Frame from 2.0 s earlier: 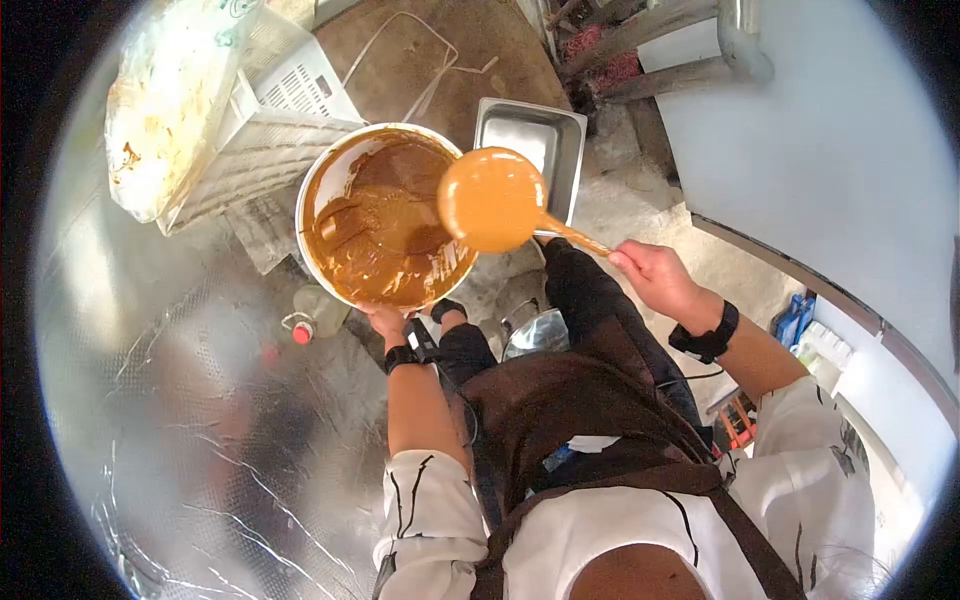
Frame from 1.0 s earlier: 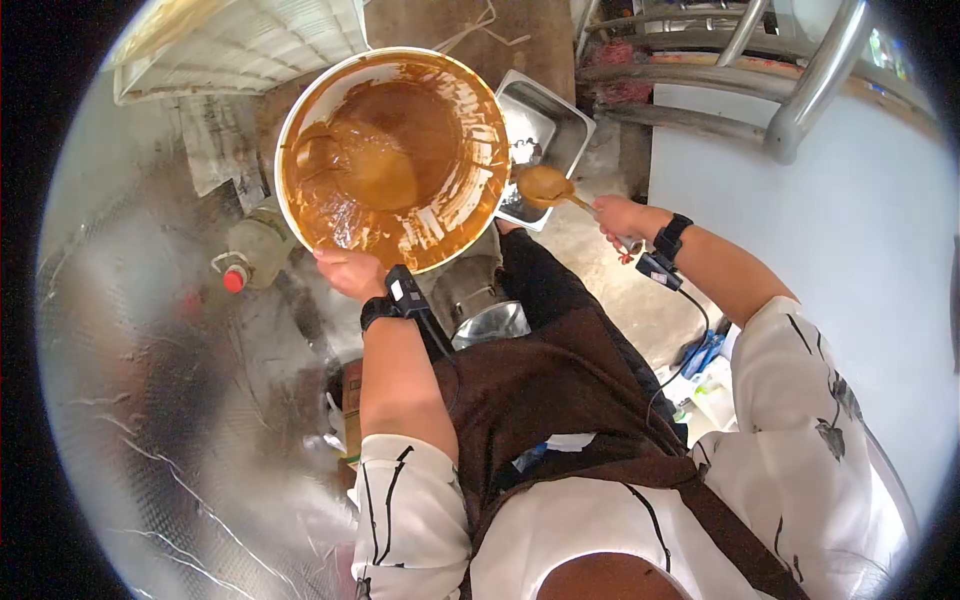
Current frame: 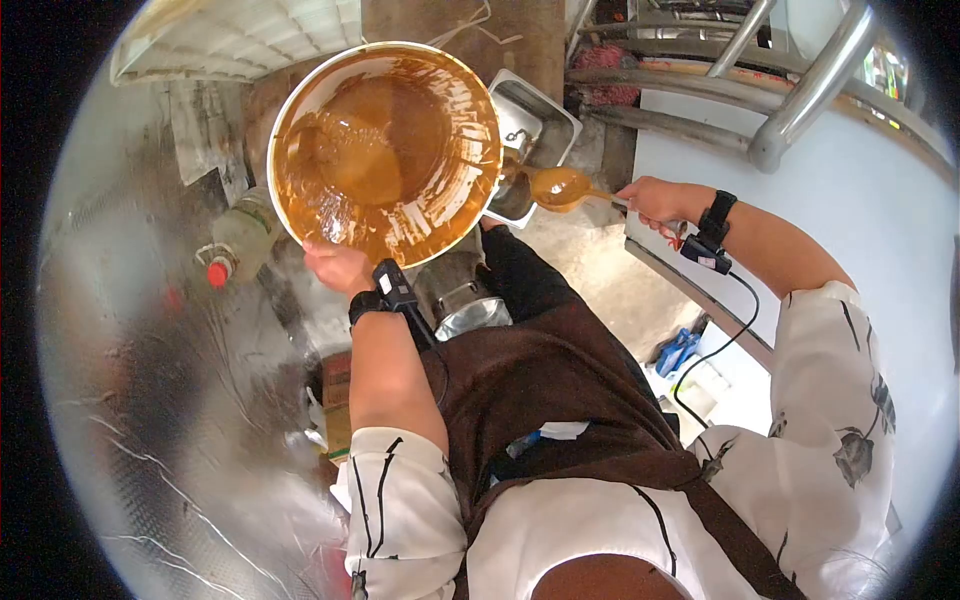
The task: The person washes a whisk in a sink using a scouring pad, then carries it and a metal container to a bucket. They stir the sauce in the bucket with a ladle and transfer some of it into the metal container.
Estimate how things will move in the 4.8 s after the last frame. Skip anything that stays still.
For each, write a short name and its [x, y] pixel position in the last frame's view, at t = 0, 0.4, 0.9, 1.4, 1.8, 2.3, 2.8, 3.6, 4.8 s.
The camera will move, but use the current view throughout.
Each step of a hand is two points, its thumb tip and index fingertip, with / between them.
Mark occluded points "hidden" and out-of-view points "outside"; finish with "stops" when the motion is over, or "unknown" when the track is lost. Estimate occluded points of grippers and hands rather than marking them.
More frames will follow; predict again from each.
long-handled metal ladle: [578, 189] [575, 185] [572, 179] [571, 172] [566, 164] [569, 162] [580, 151] [561, 166] [557, 162]
right hand: [629, 208]/[617, 203] [625, 200]/[616, 199] [621, 199]/[617, 199] [638, 204]/[636, 203] [626, 210]/[627, 206] [631, 213]/[631, 207] [638, 210]/[646, 212] [615, 212]/[617, 212] [605, 199]/[605, 201]

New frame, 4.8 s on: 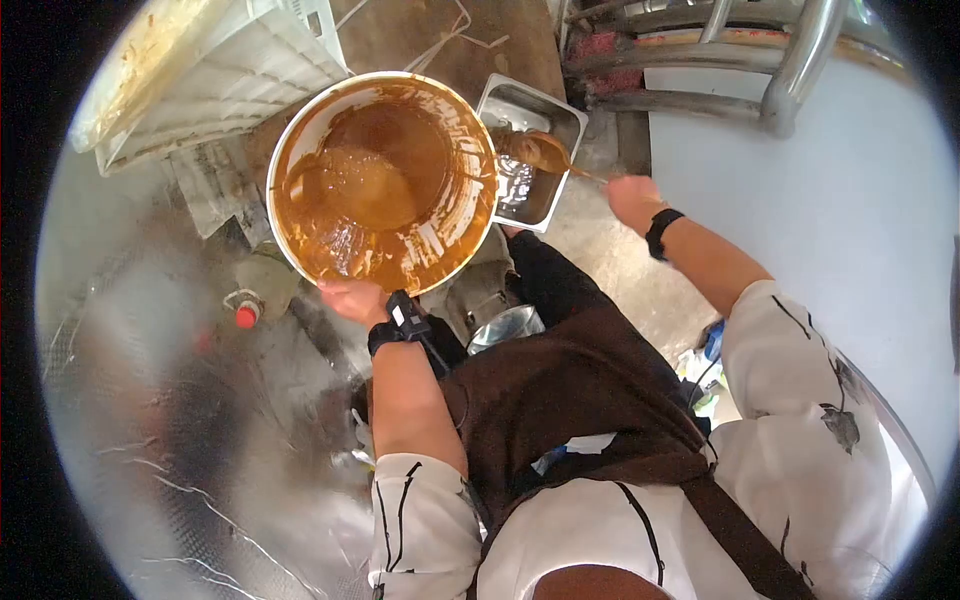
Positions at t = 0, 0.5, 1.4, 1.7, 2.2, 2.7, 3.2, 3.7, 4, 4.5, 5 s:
long-handled metal ladle: [561, 162] [559, 170] [568, 172] [609, 190] [653, 211] [634, 188] [632, 181] [633, 176] [638, 170] [436, 178] [394, 151]
white plastic sauce bucket: [382, 184] [382, 186] [382, 186] [381, 186] [381, 187] [382, 186] [381, 185] [381, 186] [382, 186] [373, 193] [353, 202]
left hand: [328, 279]/[324, 278] [321, 277]/[330, 277] [321, 279]/[333, 281] [322, 282]/[332, 277] [322, 281]/[334, 282] [321, 279]/[333, 279] [320, 280]/[332, 279] [318, 282]/[333, 279] [322, 279]/[335, 281] [298, 270]/[306, 265] [298, 269]/[293, 262]
right hand: [616, 193]/[618, 195] [614, 202]/[617, 204] [614, 209]/[632, 213] [683, 234]/[695, 261] [729, 274]/[742, 295] [701, 238]/[718, 256] [699, 235]/[718, 245] [703, 234]/[722, 243] [709, 234]/[716, 259] [529, 219]/[553, 228] [427, 163]/[439, 160]

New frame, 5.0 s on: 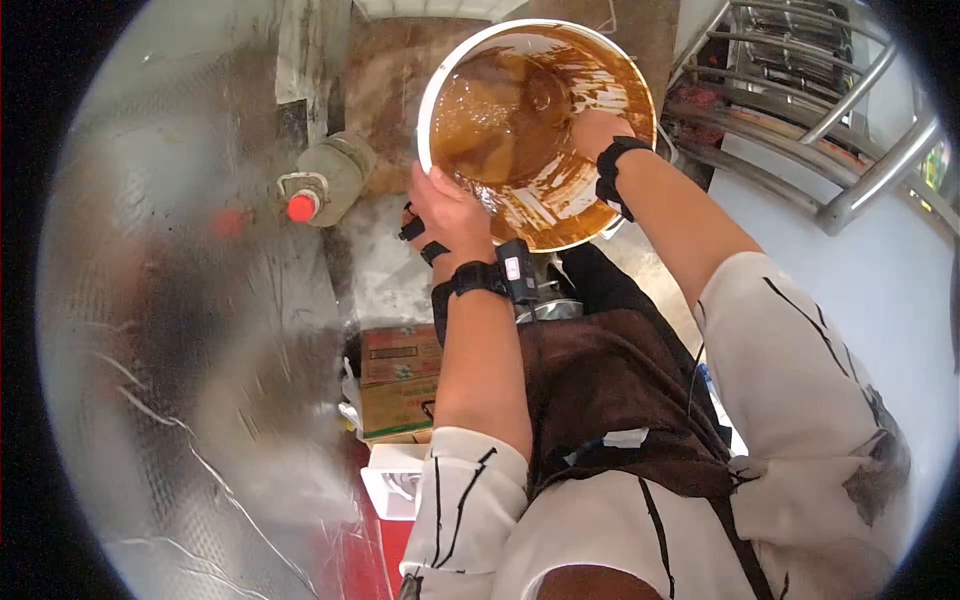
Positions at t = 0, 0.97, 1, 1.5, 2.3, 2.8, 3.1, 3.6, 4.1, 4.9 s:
long-handled metal ladle: [557, 109] [499, 90] [498, 91] [515, 98] [491, 102] [474, 104] [492, 93] [523, 111] [581, 140] [726, 231]
left hand: [435, 173]/[419, 164] [437, 167]/[414, 160] [437, 167]/[415, 159] [438, 170]/[420, 159] [440, 168]/[417, 159] [440, 170]/[423, 161] [439, 172]/[421, 166] [441, 170]/[426, 168] [462, 204]/[432, 197] [462, 255]/[440, 252]
right hand: [588, 136]/[593, 139] [521, 102]/[525, 102] [519, 104]/[524, 103] [538, 120]/[538, 124] [511, 116]/[512, 118] [507, 115]/[509, 119] [521, 116]/[532, 127] [577, 148]/[582, 158] [643, 187]/[640, 196] [756, 279]/[755, 286]

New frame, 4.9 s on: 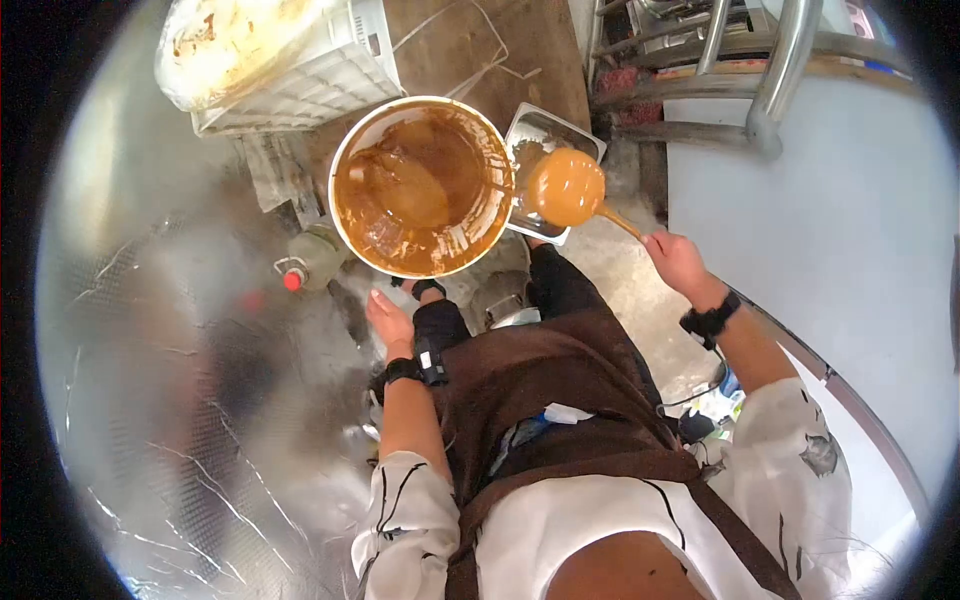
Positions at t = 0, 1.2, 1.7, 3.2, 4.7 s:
long-handled metal ladle: [593, 204] [569, 198] [565, 197] [566, 190] [557, 178]
left hand: [376, 291]/[375, 292] [349, 344]/[361, 338] [347, 357]/[362, 349] [348, 362]/[363, 354] [355, 361]/[370, 353]
right hand: [644, 239]/[654, 247] [607, 208]/[615, 208] [594, 198]/[592, 194] [598, 185]/[594, 183] [591, 214]/[588, 201]

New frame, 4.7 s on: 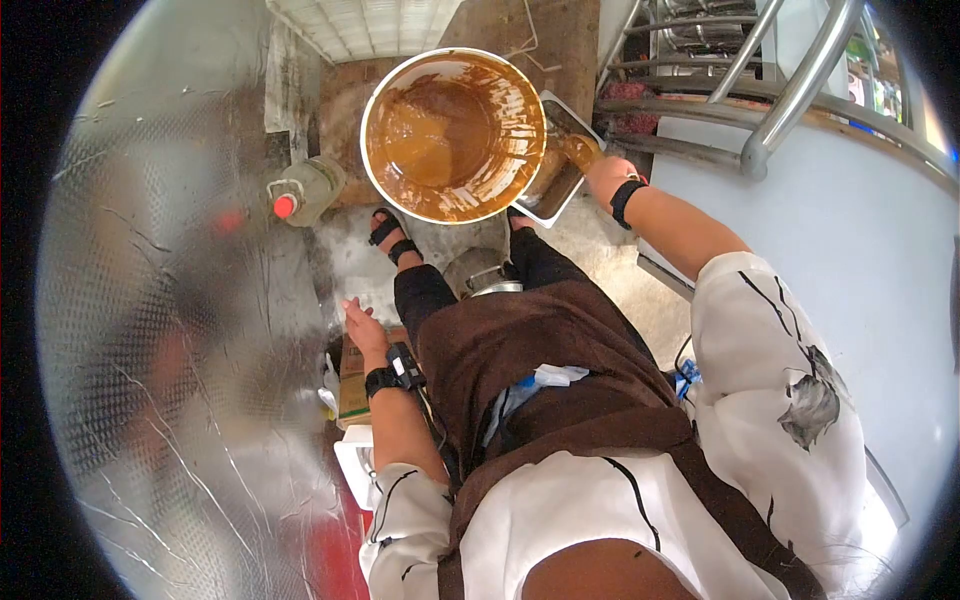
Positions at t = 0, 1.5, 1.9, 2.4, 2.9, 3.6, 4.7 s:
long-handled metal ladle: [585, 154] [620, 174] [623, 183] [670, 189] [673, 188] [670, 180] [660, 175]
left hand: [344, 301]/[356, 298] [481, 256]/[467, 240] [557, 232]/[560, 194] [596, 201]/[616, 171] [594, 187]/[611, 157] [595, 193]/[606, 164] [596, 186]/[604, 163]
right hand: [611, 191]/[607, 181] [653, 210]/[654, 208] [675, 222]/[673, 218] [728, 245]/[726, 240] [731, 247]/[729, 242] [726, 243]/[724, 236] [715, 233]/[714, 227]

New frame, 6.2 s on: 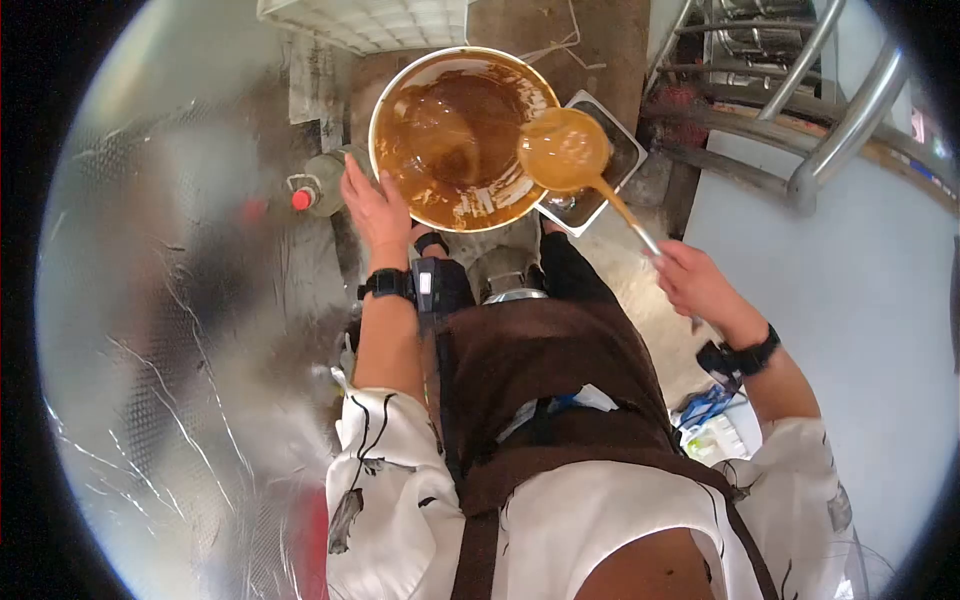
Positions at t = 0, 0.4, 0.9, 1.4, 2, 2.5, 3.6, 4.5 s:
long-handled metal ladle: [590, 174] [490, 120] [471, 103] [455, 98] [451, 108] [458, 104] [433, 113] [441, 125]
left hand: [384, 174]/[348, 156] [364, 145]/[340, 145] [370, 144]/[356, 143] [376, 145]/[365, 142] [373, 144]/[349, 139] [374, 146]/[352, 140] [373, 142]/[352, 138] [366, 184]/[333, 185]
right hand: [658, 261]/[652, 267] [522, 160]/[528, 160] [485, 107]/[491, 109] [466, 106]/[474, 109] [465, 122]/[470, 124] [474, 119]/[479, 122] [455, 123]/[459, 125] [490, 150]/[501, 157]

